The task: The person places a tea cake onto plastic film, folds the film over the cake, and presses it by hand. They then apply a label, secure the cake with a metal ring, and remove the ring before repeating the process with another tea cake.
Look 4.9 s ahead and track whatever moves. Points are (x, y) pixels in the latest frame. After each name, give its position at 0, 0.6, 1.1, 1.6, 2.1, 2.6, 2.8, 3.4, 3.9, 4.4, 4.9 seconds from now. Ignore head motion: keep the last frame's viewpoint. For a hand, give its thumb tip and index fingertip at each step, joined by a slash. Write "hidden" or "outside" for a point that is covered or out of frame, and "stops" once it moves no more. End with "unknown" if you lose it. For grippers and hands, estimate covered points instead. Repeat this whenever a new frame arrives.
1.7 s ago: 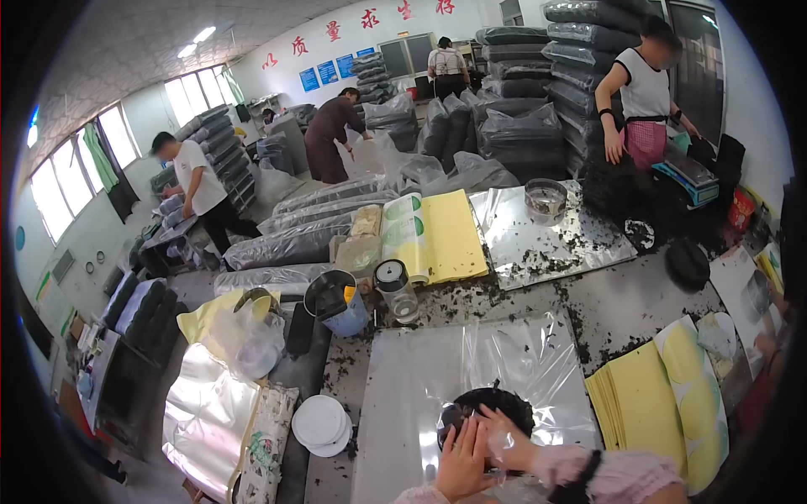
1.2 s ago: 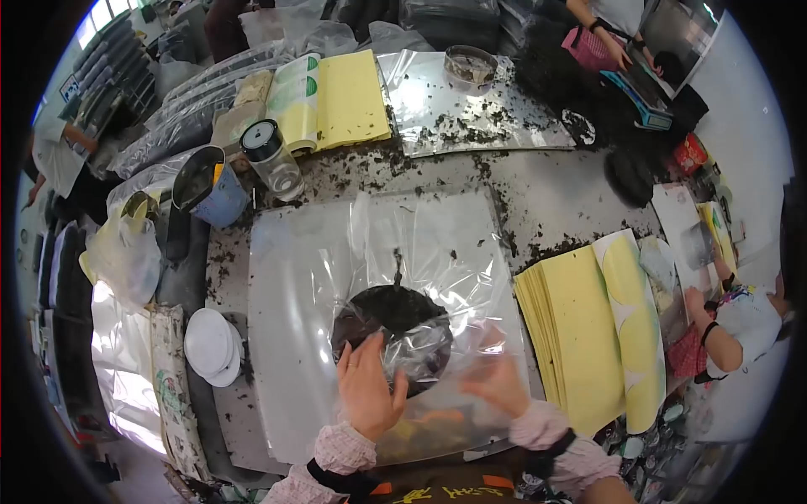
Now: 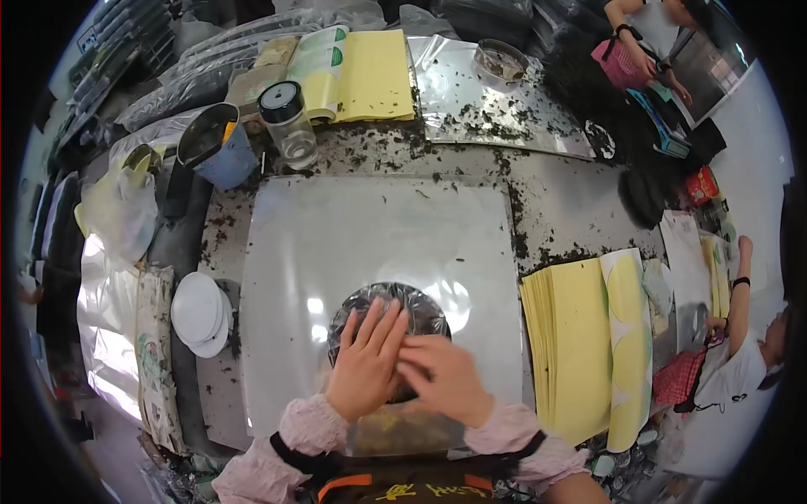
metal ring mold: (390, 343) (390, 343) (390, 343) (390, 343) (390, 343) (390, 343) (390, 343) (413, 394) (380, 391) (383, 383) (383, 439)
round green label: hidden hidden (641, 409) (570, 396) (400, 338) (390, 329) (390, 331) (384, 333) hidden hidden hidden
label backing sheet: (628, 346) (624, 322) (636, 343) (627, 341) stops
clear plastic film sheet: hidden hidden hidden hidden hidden hidden hidden hidden (326, 347) (360, 332) (361, 325)
left hand: (405, 365)/(403, 312) (416, 367)/(409, 312) (417, 362)/(410, 307) (414, 362)/(412, 308) (413, 371)/(417, 332) (424, 376)/(427, 320) (425, 357)/(422, 301) (405, 386)/(407, 362) (325, 374)/(321, 362) (281, 440)/(277, 434) (273, 431)/(271, 426)
right hand: (408, 360)/(406, 335) (642, 338)/(651, 343) (615, 427)/(627, 416) (719, 420)/(724, 412) (405, 398)/(416, 333) (363, 364)/(351, 312) (364, 360)/(358, 308) (391, 342)/(401, 296) (393, 409)/(386, 392) (410, 436)/(418, 416) (417, 477)/(422, 463)

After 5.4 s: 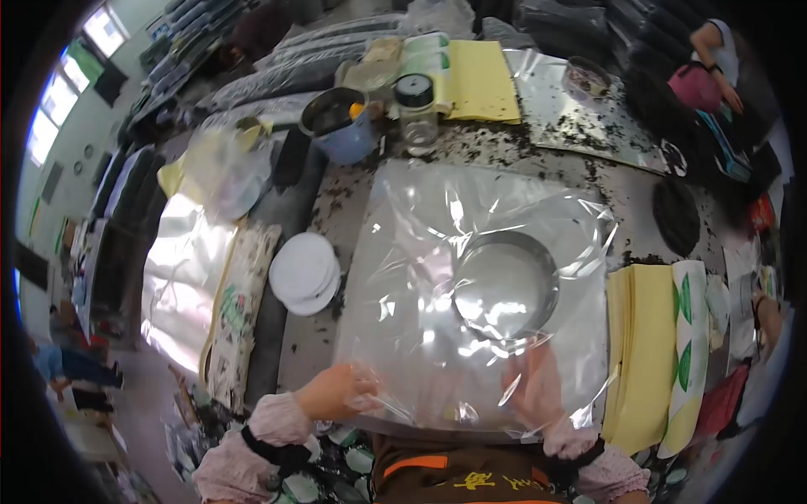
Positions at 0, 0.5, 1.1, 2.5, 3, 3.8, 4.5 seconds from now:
white paper disc: (301, 267) (304, 258) (317, 250) hidden hidden hidden hidden
dark round tea cake: (677, 214) (677, 214) (650, 209) (494, 287) (497, 292) hidden hidden
dark round tea cake: hidden hidden hidden (638, 216) (642, 208) (527, 269) (504, 288)
left hand: (367, 401)/(369, 388) (310, 281)/(310, 276) (336, 278)/(337, 266) (484, 319)/(500, 252) (517, 311)/(531, 266) (471, 261)/(481, 229) (501, 312)/(534, 287)
right hand: (506, 382)/(516, 353) (669, 249)/(688, 224) (645, 223)/(655, 198) (509, 306)/(524, 253) (627, 229)/(633, 223) (513, 323)/(521, 261) (467, 321)/(479, 266)

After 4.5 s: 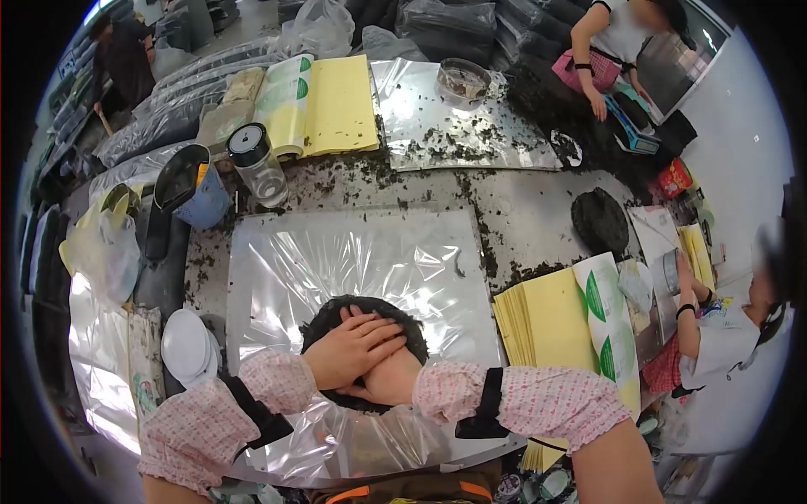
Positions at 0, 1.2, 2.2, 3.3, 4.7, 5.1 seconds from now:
clear plastic film sheet: (363, 343) (375, 345) (361, 355) (342, 354) (364, 359) (365, 360)
round green label: (615, 355) (615, 355) (615, 355) (615, 355) (361, 363) (360, 360)
left hand: (373, 369)/(402, 339) (383, 413)/(363, 376) (369, 369)/(341, 331) (375, 383)/(365, 338) (355, 379)/(345, 330) (388, 376)/(385, 331)
right hand: (338, 385)/(338, 329) (369, 369)/(363, 339) (381, 356)/(386, 311) (554, 354)/(560, 345) (339, 399)/(328, 343) (336, 384)/(326, 336)

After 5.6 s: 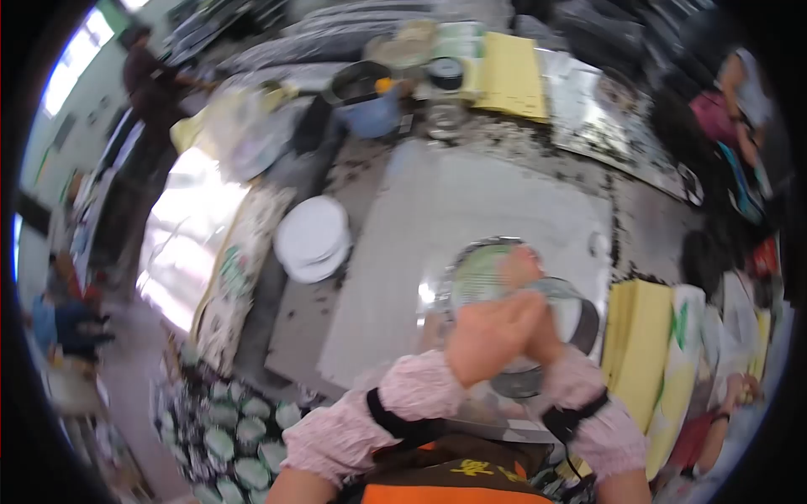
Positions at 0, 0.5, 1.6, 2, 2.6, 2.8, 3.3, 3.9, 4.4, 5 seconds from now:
metal ring mold: (540, 336) (484, 350) (450, 410) (373, 435) (498, 278) stops
clear plastic film sheet: hidden (451, 288) (474, 290) (473, 292) (484, 285) stops
white paper disc: (311, 232) (311, 232) (311, 232) (311, 232) (311, 232) (311, 232) (312, 226) (313, 228) (313, 228) (514, 268)
dark round tea cake: hidden hidden hidden hidden (708, 257) (708, 257) (705, 248) (651, 226) (664, 231) (609, 214)
dark round tea cake: hidden hidden hidden hidden hidden hidden hidden (630, 234) (654, 235) (654, 235)
left hand: (525, 324)/(537, 300) (448, 325)/(446, 311) (356, 380)/(356, 374) (356, 361)/(363, 358) (373, 382)/(368, 372) (362, 324)/(357, 318) (321, 247)/(320, 242) (326, 245)/(325, 240) (328, 246)/(327, 242) (499, 319)/(510, 300)
right hand: (492, 303)/(500, 265) (477, 362)/(472, 341) (483, 449)/(504, 435) (430, 459)/(438, 442) (507, 448)/(511, 424) (547, 401)/(552, 382) (679, 254)/(700, 250) (666, 236)/(672, 244) (632, 258)/(652, 246) (646, 246)/(645, 238)

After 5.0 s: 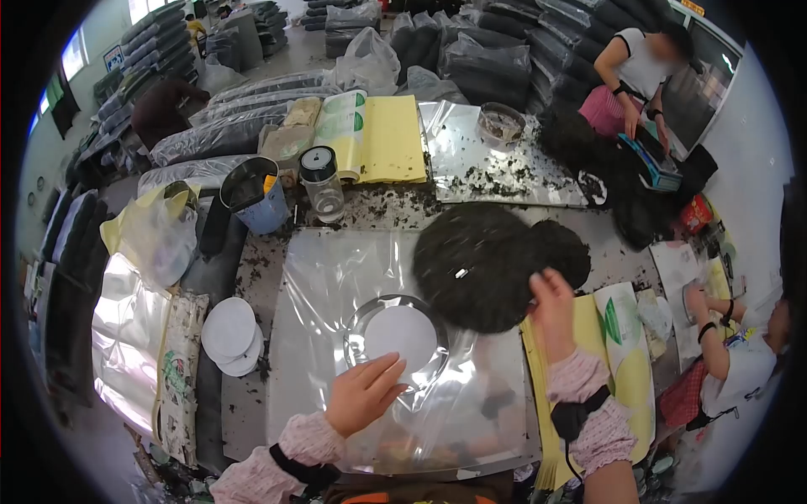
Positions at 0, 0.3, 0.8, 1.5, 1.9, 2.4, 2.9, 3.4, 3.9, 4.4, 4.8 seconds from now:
clear plastic film sheet: (397, 350) (397, 350) (397, 350) (397, 350) (397, 350) (397, 350) (397, 350) (399, 345) (410, 338) (401, 351) (397, 354)
dark round tea cake: (479, 267) (388, 341) (395, 340) (406, 332) hidden hidden hidden hidden hidden hidden hidden
dark round tea cake: (557, 256) (557, 256) (557, 256) (557, 250) (421, 311) (398, 335) (397, 344) (397, 344) (406, 345) (411, 344) (412, 338)
left hand: (400, 384)/(402, 367) (389, 384)/(367, 319) (377, 372)/(389, 311) (413, 360)/(413, 323) (341, 317)/(344, 288) (366, 342)/(359, 310) (392, 362)/(422, 329) (343, 351)/(334, 341) (419, 390)/(405, 360) (401, 352)/(390, 318) (415, 342)/(403, 320)
right hand: (535, 279)/(532, 271) (436, 353)/(461, 295) (412, 374)/(407, 313) (543, 279)/(551, 247) (437, 360)/(425, 326) (378, 381)/(378, 322) (376, 380)/(384, 358) (376, 372)/(386, 338) (420, 442)/(425, 422) (414, 349)/(410, 331) (423, 331)/(414, 310)

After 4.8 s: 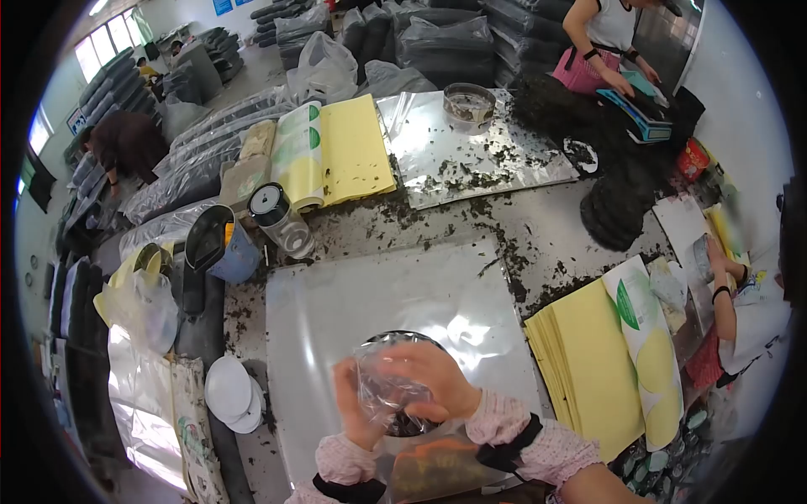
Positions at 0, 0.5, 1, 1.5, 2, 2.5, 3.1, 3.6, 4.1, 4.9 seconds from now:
metal ring mold: (401, 383) (401, 383) (401, 383) (401, 383) (401, 383) (401, 383) (406, 382) (413, 465) (400, 460) (404, 455)
label backing sheet: (647, 350) (647, 350) (647, 350) (644, 327) (646, 349) stops
clear plastic film sheet: (397, 384) (402, 376) (391, 378) (395, 372) (406, 374) (412, 383) (415, 371) (331, 484) hidden hidden
dark round tea cake: (401, 383) (402, 380) (403, 379) (403, 379) (403, 379) (403, 378) (407, 380) (318, 494) hidden hidden
round green label: (636, 301) (636, 301) (636, 301) (700, 264) (399, 385) (400, 379) (402, 386) (315, 496) hidden hidden
clear plastic film sheet: hidden hidden hidden hidden hidden hidden hidden (330, 431) (330, 431) (368, 423)
left hand: (406, 386)/(388, 366) (411, 402)/(412, 361) (432, 401)/(418, 357) (422, 395)/(417, 356) (429, 409)/(426, 374) (426, 393)/(421, 348) (363, 396)/(352, 377) (396, 475)/(387, 464) (322, 478)/(318, 473) (321, 500)/(316, 495)
right hand: (406, 382)/(394, 358) (413, 412)/(403, 381) (537, 350)/(544, 334) (684, 294)/(682, 279) (412, 426)/(416, 364) (380, 407)/(367, 365) (383, 413)/(376, 367) (372, 462)/(354, 428) (436, 476)/(423, 450) (438, 496)/(443, 479)

